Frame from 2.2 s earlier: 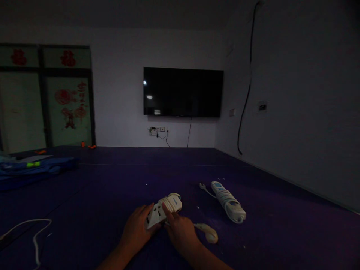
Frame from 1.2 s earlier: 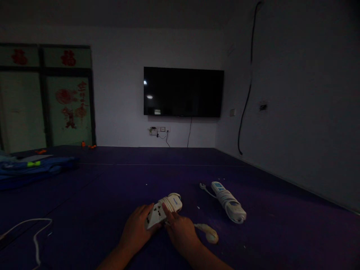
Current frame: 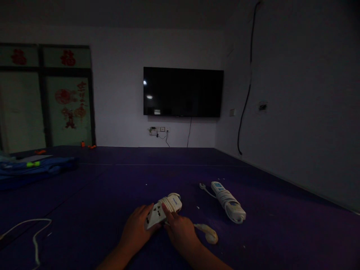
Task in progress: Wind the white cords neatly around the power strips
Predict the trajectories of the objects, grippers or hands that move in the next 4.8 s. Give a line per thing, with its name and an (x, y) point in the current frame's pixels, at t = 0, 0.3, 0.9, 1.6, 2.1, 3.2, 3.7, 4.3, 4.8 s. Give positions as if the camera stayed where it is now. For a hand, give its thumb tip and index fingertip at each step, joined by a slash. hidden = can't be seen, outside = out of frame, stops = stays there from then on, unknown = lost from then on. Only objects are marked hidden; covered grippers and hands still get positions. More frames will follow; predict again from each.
left hand: (157, 224)/(154, 205) (157, 224)/(154, 205) (157, 223)/(154, 205) (158, 219)/(152, 211) (156, 218)/(151, 205) (156, 221)/(157, 205) (153, 221)/(152, 203) (152, 218)/(154, 205) (152, 219)/(159, 211)
right hand: (170, 226)/(162, 205) (170, 226)/(162, 206) (170, 226)/(162, 205) (170, 226)/(163, 206) (174, 224)/(164, 205) (174, 222)/(166, 201) (177, 221)/(165, 201) (177, 222)/(166, 203) (179, 224)/(167, 203)

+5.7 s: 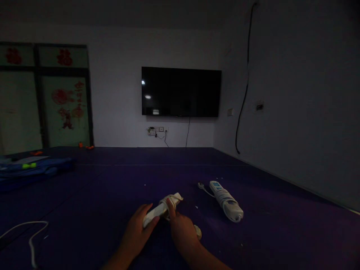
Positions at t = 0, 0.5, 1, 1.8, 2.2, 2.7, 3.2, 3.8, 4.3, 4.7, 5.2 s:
left hand: (156, 217)/(154, 205) (153, 221)/(158, 209) (147, 221)/(158, 207) (147, 220)/(159, 208) (156, 221)/(156, 207) (153, 215)/(152, 205) (155, 219)/(154, 204) stops
right hand: (178, 222)/(167, 202) (178, 222)/(167, 202) (178, 226)/(164, 204) (178, 226)/(164, 205) (179, 224)/(164, 205) (178, 226)/(165, 206) (174, 224)/(164, 207) (173, 227)/(164, 204) (173, 225)/(164, 206) (174, 225)/(164, 205) (171, 224)/(164, 206)

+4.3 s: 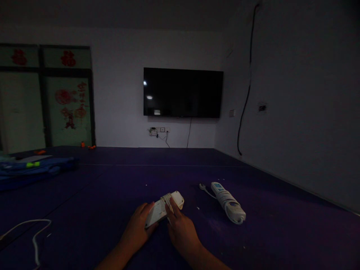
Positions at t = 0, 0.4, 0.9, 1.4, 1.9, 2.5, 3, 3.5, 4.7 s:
left hand: (155, 223)/(155, 204) (156, 219)/(151, 203) (156, 221)/(153, 206) (155, 222)/(153, 207) (154, 223)/(153, 205) (155, 222)/(153, 206) (158, 223)/(152, 207) (157, 225)/(154, 209) (171, 251)/(175, 218)
right hand: (174, 226)/(165, 206) (175, 227)/(165, 206) (172, 225)/(165, 207) (172, 227)/(165, 204) (174, 228)/(169, 201) (173, 229)/(167, 202) (172, 228)/(161, 209) (173, 217)/(174, 201) (172, 209)/(180, 198)

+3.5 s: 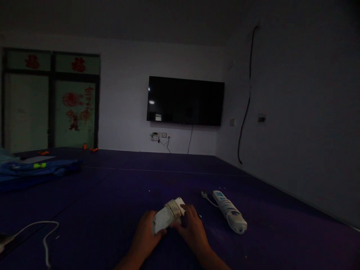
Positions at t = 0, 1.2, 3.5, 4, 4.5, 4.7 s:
white power strip with red switch: (169, 214) (176, 219) (245, 211) (248, 213) stops
left hand: (162, 231)/(159, 216) (176, 257)/(180, 225) (175, 234)/(164, 205) (167, 224)/(155, 200) (156, 212)/(144, 194) (156, 212)/(144, 194)
right hand: (177, 224)/(178, 208) (176, 216)/(183, 205) (242, 208)/(250, 197) unknown

